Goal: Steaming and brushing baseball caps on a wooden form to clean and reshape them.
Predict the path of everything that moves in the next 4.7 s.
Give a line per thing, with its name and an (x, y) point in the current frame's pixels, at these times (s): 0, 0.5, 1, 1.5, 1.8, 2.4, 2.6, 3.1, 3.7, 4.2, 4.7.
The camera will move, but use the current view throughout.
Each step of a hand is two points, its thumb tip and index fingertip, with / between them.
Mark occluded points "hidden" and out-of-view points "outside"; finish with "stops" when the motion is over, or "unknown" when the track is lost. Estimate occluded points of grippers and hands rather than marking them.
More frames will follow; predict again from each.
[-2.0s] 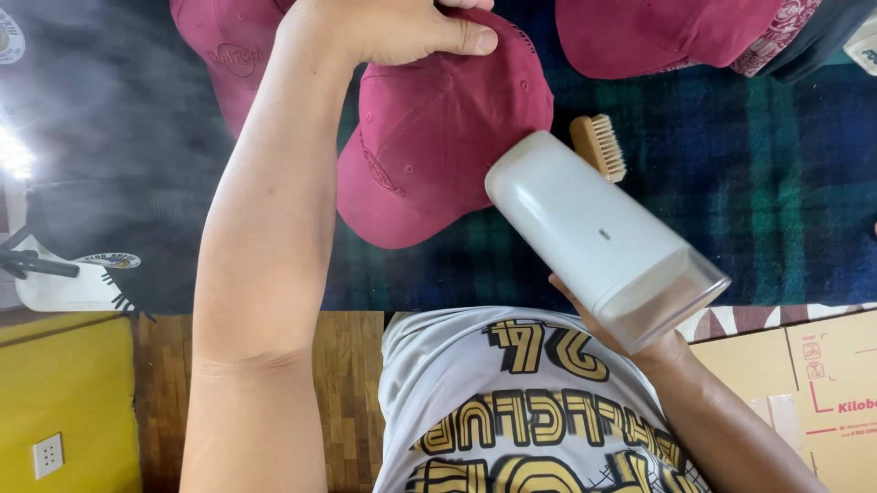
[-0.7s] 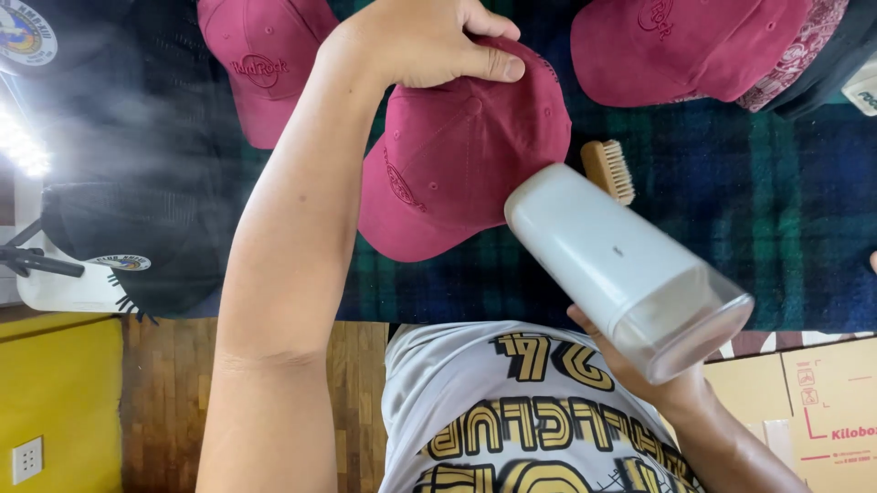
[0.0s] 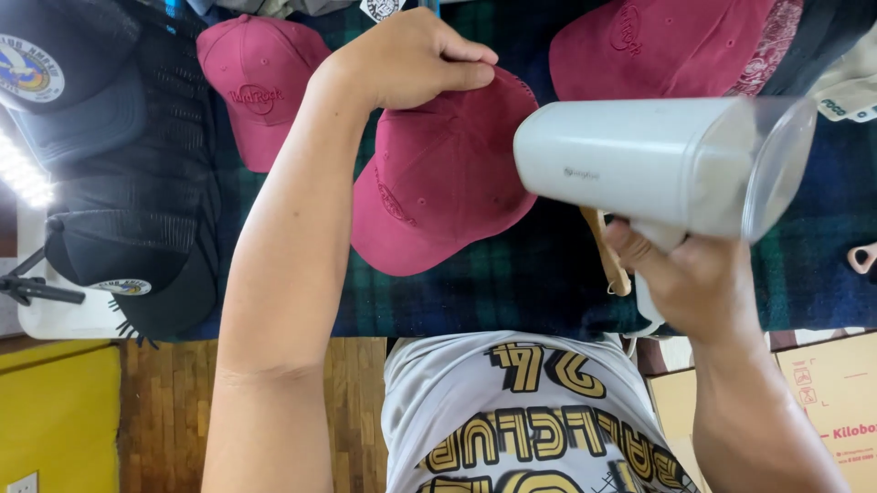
white handheld steamer: (658, 167) (661, 143) (645, 156) (655, 127) (644, 162) (654, 234) (626, 265) (572, 301) (578, 305) (707, 225) (761, 182)
left hand: (486, 74)/(498, 68) (483, 76)/(494, 65) (487, 69)/(496, 63) (489, 69)/(497, 62) (488, 69)/(497, 64) (473, 15)/(489, 68) (470, 19)/(487, 67) (475, 17)/(489, 66) (472, 14)/(488, 68) (448, 16)/(468, 11) (526, 333)/(526, 317)
right hand: (612, 228)/(645, 158) (647, 198)/(628, 182) (633, 201)/(627, 205) (638, 184)/(623, 170) (629, 209)/(623, 210) (608, 285)/(597, 294) (584, 314)/(621, 261) (552, 315)/(578, 279) (563, 333)/(587, 285) (664, 277)/(672, 233) (726, 215)/(737, 224)

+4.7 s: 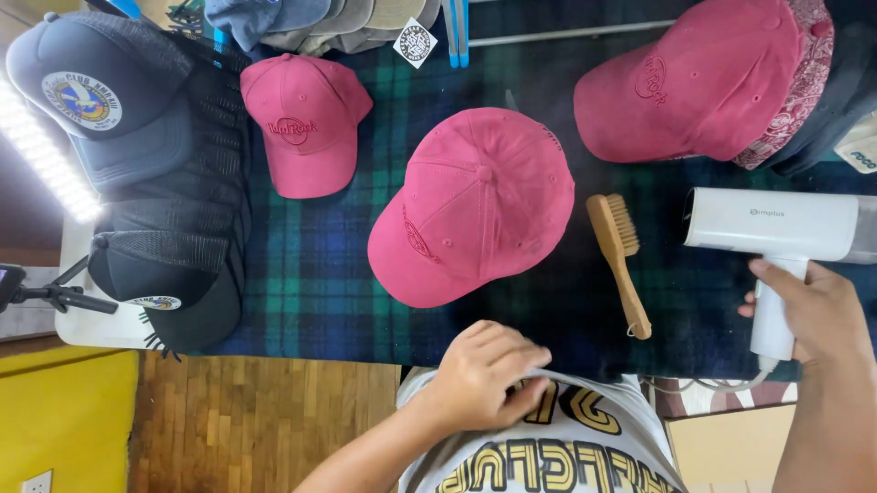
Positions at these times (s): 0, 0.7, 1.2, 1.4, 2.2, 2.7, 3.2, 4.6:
maroon baseball cap: (476, 203) (479, 203) (488, 159) (505, 167) (511, 177) (525, 172) (517, 175) (505, 168)
left hand: (546, 376)/(546, 359) (537, 285)/(479, 248) (481, 278)/(454, 190) (437, 257)/(445, 175) (402, 208)/(382, 157) (488, 275)/(417, 187) (493, 278)/(395, 202) (561, 265)/(579, 248)
right hand: (751, 260)/(763, 269) (578, 79)/(533, 104) (641, 108)/(540, 120) (647, 205)/(576, 172) (576, 240)/(590, 210) (577, 238)/(615, 181) (553, 272)/(584, 237) (579, 258)/(577, 251)

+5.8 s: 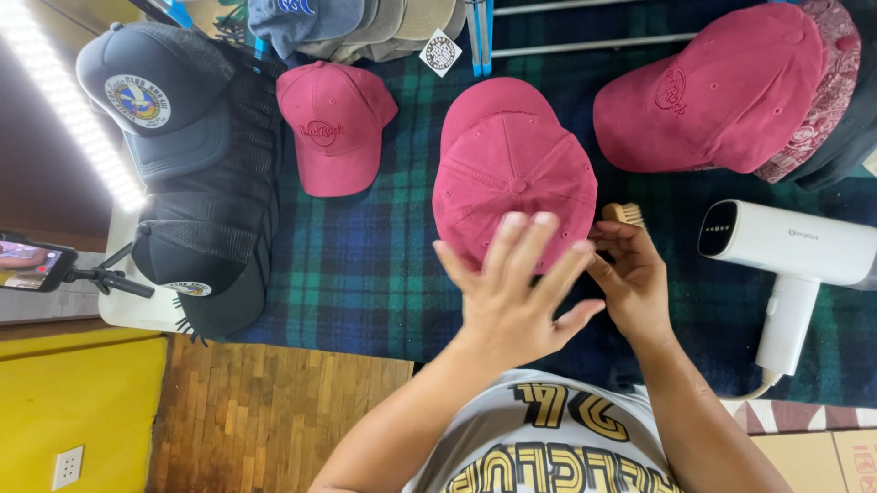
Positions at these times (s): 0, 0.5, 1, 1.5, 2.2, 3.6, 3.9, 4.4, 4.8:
maroon baseball cap: (513, 175) (514, 187) (518, 201) (537, 219) (542, 209) (523, 173) (524, 172) (528, 169) (531, 167)
wooden brush: (626, 222) (626, 222) (626, 222) (626, 222) hidden (649, 247) (622, 241) (556, 291) (487, 271)
left hand: (597, 304)/(592, 239) (400, 153)/(471, 164) (550, 329)/(510, 254) (497, 321)/(492, 335) (426, 168)/(485, 138) (503, 276)/(464, 224) (514, 278)/(466, 224) (473, 266)/(467, 225) (477, 276)/(487, 261)
right hand: (588, 257)/(600, 224) (553, 281)/(597, 224) (627, 94)/(576, 83) (584, 41)/(517, 117) (667, 208)/(620, 145) (650, 283)/(678, 236) (621, 270)/(645, 236) (566, 319)/(575, 274) (511, 303)/(503, 258)

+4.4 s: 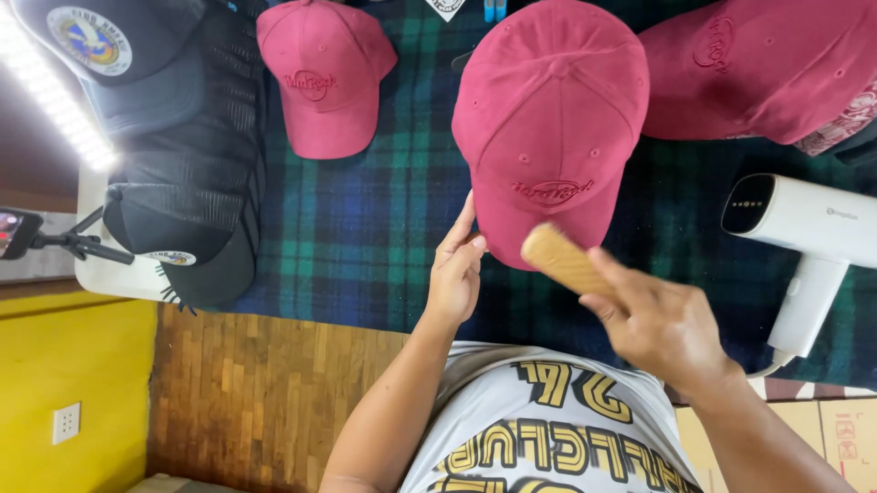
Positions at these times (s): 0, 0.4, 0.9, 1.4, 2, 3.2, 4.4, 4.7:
maroon baseball cap: (548, 130) (548, 129) (547, 124) (539, 129) (539, 115) (562, 110) (535, 121) (538, 123)
wooden brush: (575, 270) (502, 248) (513, 249) (670, 212) (643, 232) (694, 153) (615, 66) (622, 101)
left hand: (483, 238)/(475, 192) (486, 249)/(496, 232) (493, 248)/(495, 222) (495, 247)/(498, 215) (500, 251)/(495, 216) (546, 268)/(486, 204) (515, 256)/(490, 207) (517, 256)/(493, 207)
right hand: (583, 299)/(596, 251) (526, 282)/(520, 233) (536, 275)/(538, 247) (692, 248)/(710, 211) (653, 267)/(678, 237) (701, 191)/(714, 154) (642, 136)/(659, 71) (664, 161)/(690, 93)

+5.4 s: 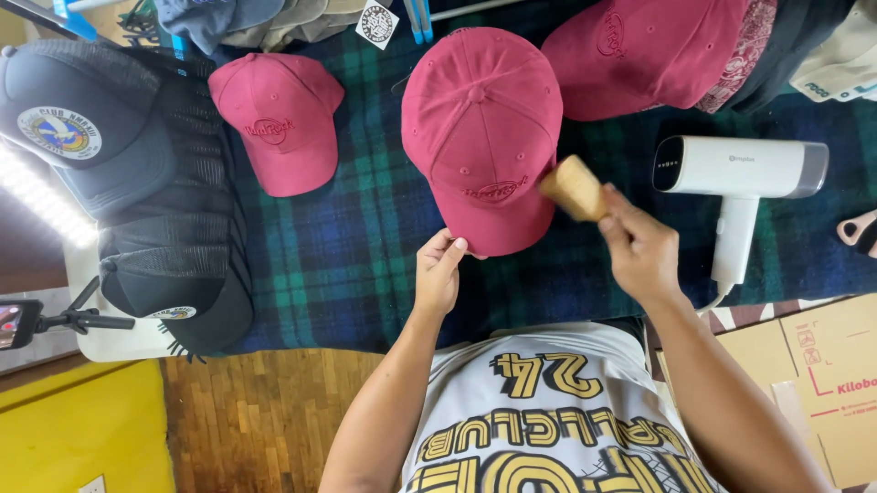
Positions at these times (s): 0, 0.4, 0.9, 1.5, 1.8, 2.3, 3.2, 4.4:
maroon baseball cap: (482, 137) (482, 140) (485, 138) (483, 144) (486, 138) (516, 99) (551, 321) (536, 242)
wooden brush: (584, 194) (593, 185) (471, 277) (622, 220) (634, 212) stops
left hand: (465, 241)/(472, 227) (465, 237)/(470, 241) (392, 241)/(462, 229) (453, 225)/(454, 207) (448, 222)/(449, 202) (440, 208)/(394, 149) (492, 349)/(496, 334) (431, 190)/(466, 181)
right hand: (606, 215)/(605, 189) (610, 212)/(619, 183) (499, 287)/(481, 262) (605, 231)/(617, 208) (556, 211)/(553, 195) (588, 204)/(587, 164) (614, 259)/(521, 210) (710, 189)/(635, 172)

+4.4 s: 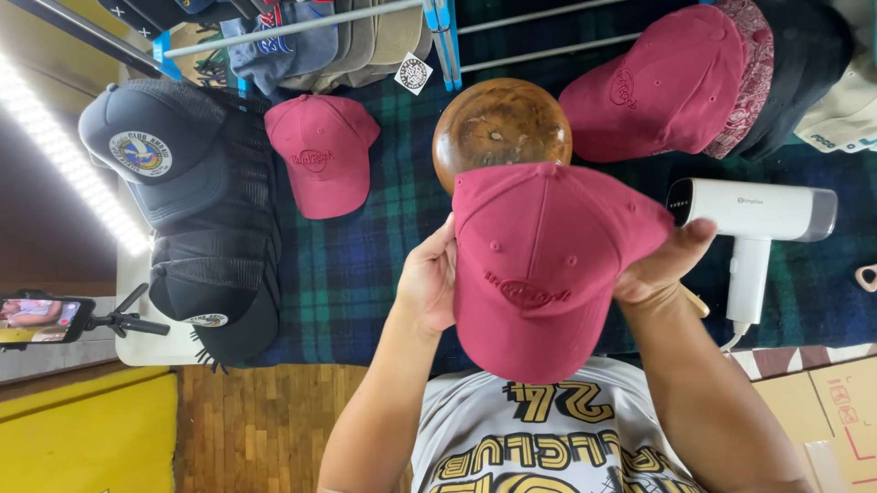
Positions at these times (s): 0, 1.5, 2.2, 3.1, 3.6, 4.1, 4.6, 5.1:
maroon baseball cap: (545, 263) (352, 204) (319, 158) (324, 166) stops
maroon baseball cap: (658, 89) (658, 89) (658, 89) (658, 89) (653, 79) (645, 77) (651, 83) (716, 60)
left hand: (453, 215)/(484, 207) (335, 250)/(324, 216) (355, 201)/(286, 181) (474, 242)/(447, 209) (474, 239)/(450, 211) (474, 239)/(450, 211) (473, 241)/(451, 214) (508, 269)/(500, 241)
right hand: (710, 223)/(638, 204) (558, 235)/(557, 225) (520, 292)/(530, 300) (657, 140)/(668, 144) (664, 77)/(777, 19) (659, 62)/(737, 17) (711, 49)/(720, 50) (819, 25)/(838, 30)

